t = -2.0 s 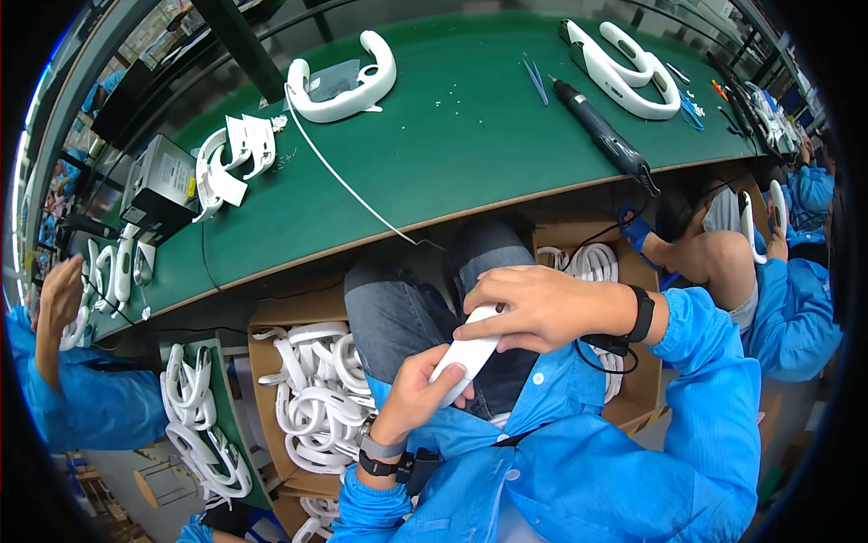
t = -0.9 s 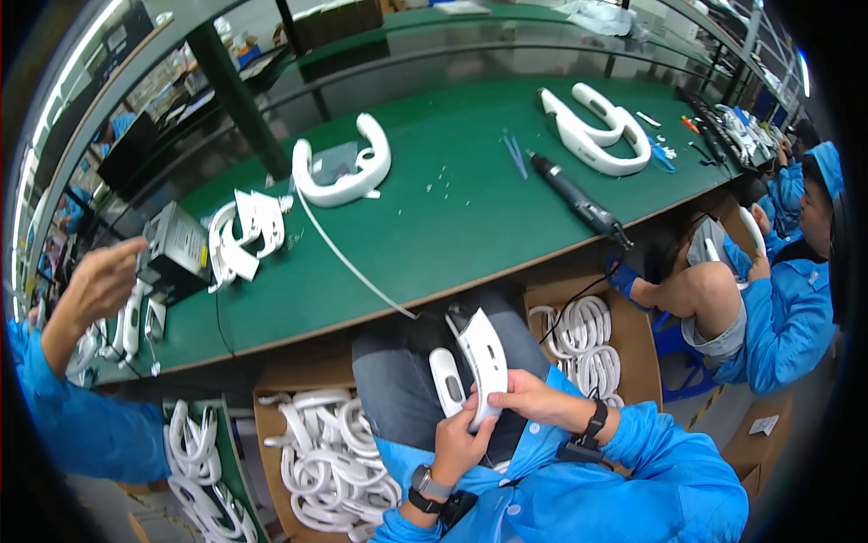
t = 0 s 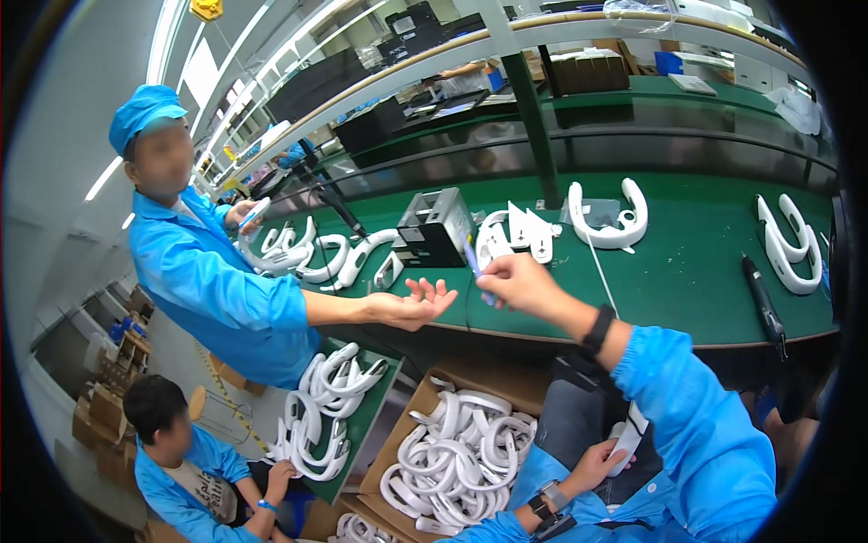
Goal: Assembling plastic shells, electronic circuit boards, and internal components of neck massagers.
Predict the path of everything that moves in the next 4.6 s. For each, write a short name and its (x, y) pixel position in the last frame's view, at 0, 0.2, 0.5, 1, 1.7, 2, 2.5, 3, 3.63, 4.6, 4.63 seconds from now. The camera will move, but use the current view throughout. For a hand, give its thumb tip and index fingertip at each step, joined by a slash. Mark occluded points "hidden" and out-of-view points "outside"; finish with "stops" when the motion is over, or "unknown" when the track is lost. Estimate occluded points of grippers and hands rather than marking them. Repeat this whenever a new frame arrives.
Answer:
white U-shaped neck massager: (628, 437) (612, 447) (614, 458) (624, 421) (654, 424) (658, 426) (660, 434) (658, 432) stops
blue tweezers: (477, 270) (435, 281) (390, 281) hidden hidden hidden hidden hidden hidden hidden hidden
left hand: (624, 451)/(632, 446) (617, 448)/(623, 446) (619, 449)/(622, 449) (621, 449)/(628, 444) (645, 463)/(639, 458) (647, 471)/(638, 467) (652, 438)/(667, 425) (657, 442)/(671, 422) (646, 445)/(668, 419) (650, 438)/(667, 414) (650, 439)/(667, 413)
right hand: (482, 280)/(483, 284) (443, 300)/(449, 304) (435, 311)/(438, 315) (675, 407)/(668, 404) (654, 442)/(643, 432) (662, 437)/(645, 430) (673, 456)/(649, 453) (664, 458)/(645, 456) (661, 462)/(641, 462) stops

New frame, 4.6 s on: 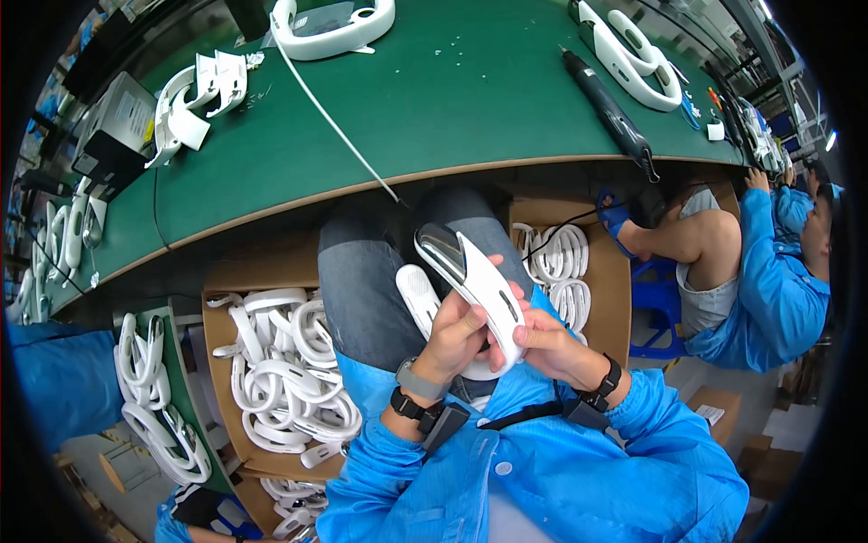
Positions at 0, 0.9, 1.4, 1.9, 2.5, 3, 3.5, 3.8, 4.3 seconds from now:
white U-shaped neck massager: (488, 301) (489, 306) (491, 312) (398, 382) (389, 397) (397, 395) (405, 396) (405, 391) (419, 366)
left hand: (486, 313)/(497, 261) (477, 311)/(496, 256) (496, 325)/(507, 275) (358, 362)/(351, 329) (328, 359)/(329, 328) (300, 332)/(318, 308) (297, 333)/(312, 307) (316, 333)/(308, 308) (416, 374)/(412, 352)
right hand: (519, 335)/(485, 338) (529, 335)/(493, 348) (516, 318)/(491, 331) (401, 399)/(400, 373) (390, 421)/(403, 402) (410, 416)/(413, 391) (425, 411)/(425, 389) (427, 406)/(431, 384) (439, 383)/(445, 363)

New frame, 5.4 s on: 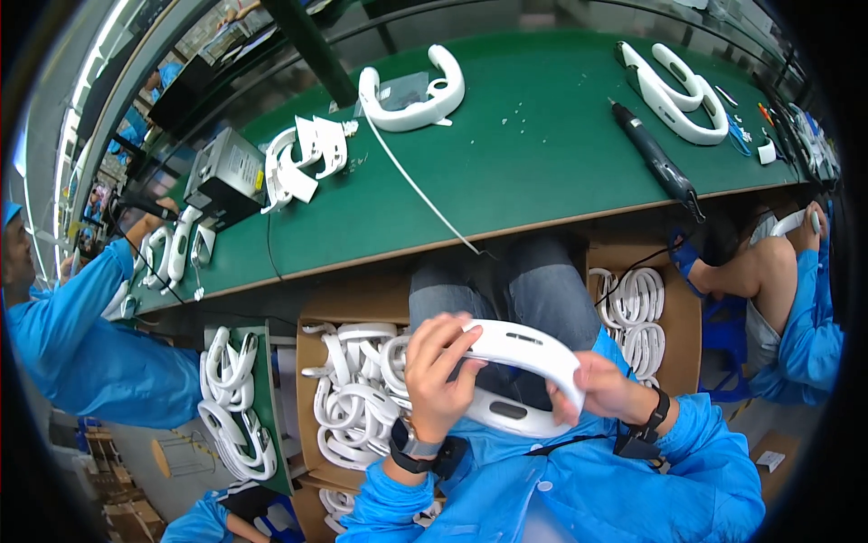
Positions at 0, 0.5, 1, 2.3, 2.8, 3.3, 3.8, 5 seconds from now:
white U-shaped neck massager: (529, 353) (506, 344) (529, 321) (524, 330) (523, 330) (524, 327) (534, 324) (519, 330)
left hand: (480, 355)/(474, 333) (506, 330)/(517, 309) (511, 355)/(508, 324) (500, 354)/(503, 330) (502, 355)/(503, 330) (502, 354)/(501, 330) (508, 351)/(510, 327) (495, 355)/(494, 332)
right hand: (583, 373)/(550, 390) (511, 389)/(497, 384) (493, 376)/(498, 337) (469, 378)/(479, 333) (469, 378)/(480, 332) (469, 378)/(481, 331) (479, 371)/(490, 327) (467, 376)/(478, 337)

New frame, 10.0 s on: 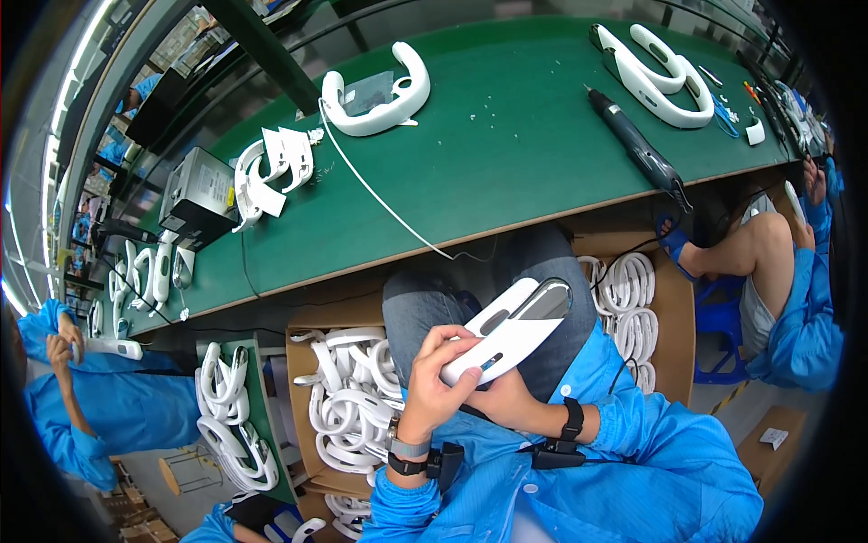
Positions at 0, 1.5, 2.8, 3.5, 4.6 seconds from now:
white U-shaped neck massager: (503, 339) (452, 424) (422, 413) (421, 407) (474, 351)
left hand: (477, 370)/(478, 344) (356, 385)/(375, 366) unknown
right hand: (451, 392)/(456, 348) (451, 451)/(458, 420) (441, 450)/(430, 440) (446, 441)/(434, 431) (487, 374)/(479, 372)

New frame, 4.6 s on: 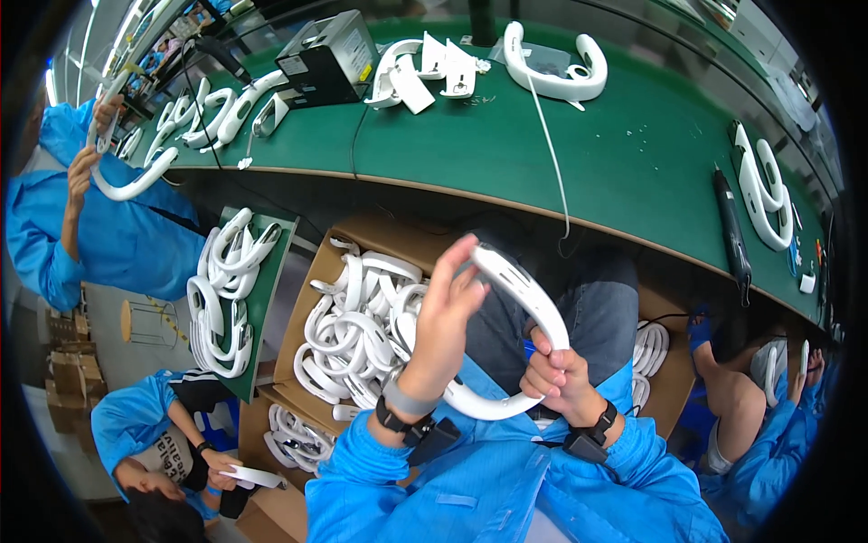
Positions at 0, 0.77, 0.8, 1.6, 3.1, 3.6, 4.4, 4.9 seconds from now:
white U-shaped neck massager: (553, 329) (386, 365) (388, 364) hidden hidden hidden hidden hidden
white U-shaped neck massager: hidden hidden hidden hidden (663, 374) (708, 365) (514, 415) (602, 219)
left hand: (479, 286)/(470, 240) (396, 399)/(394, 388) (394, 402)/(392, 391) (444, 317)/(455, 308) (676, 274)/(698, 273) (650, 376)/(670, 332) (471, 314)/(489, 282) (535, 416)/(533, 362)
right hand: (557, 354)/(546, 350) (544, 304)/(536, 295) (564, 293)/(557, 287) (594, 394)/(588, 399) (635, 409)/(634, 400) (676, 437)/(678, 438) (489, 422)/(518, 346) (612, 337)/(611, 324)

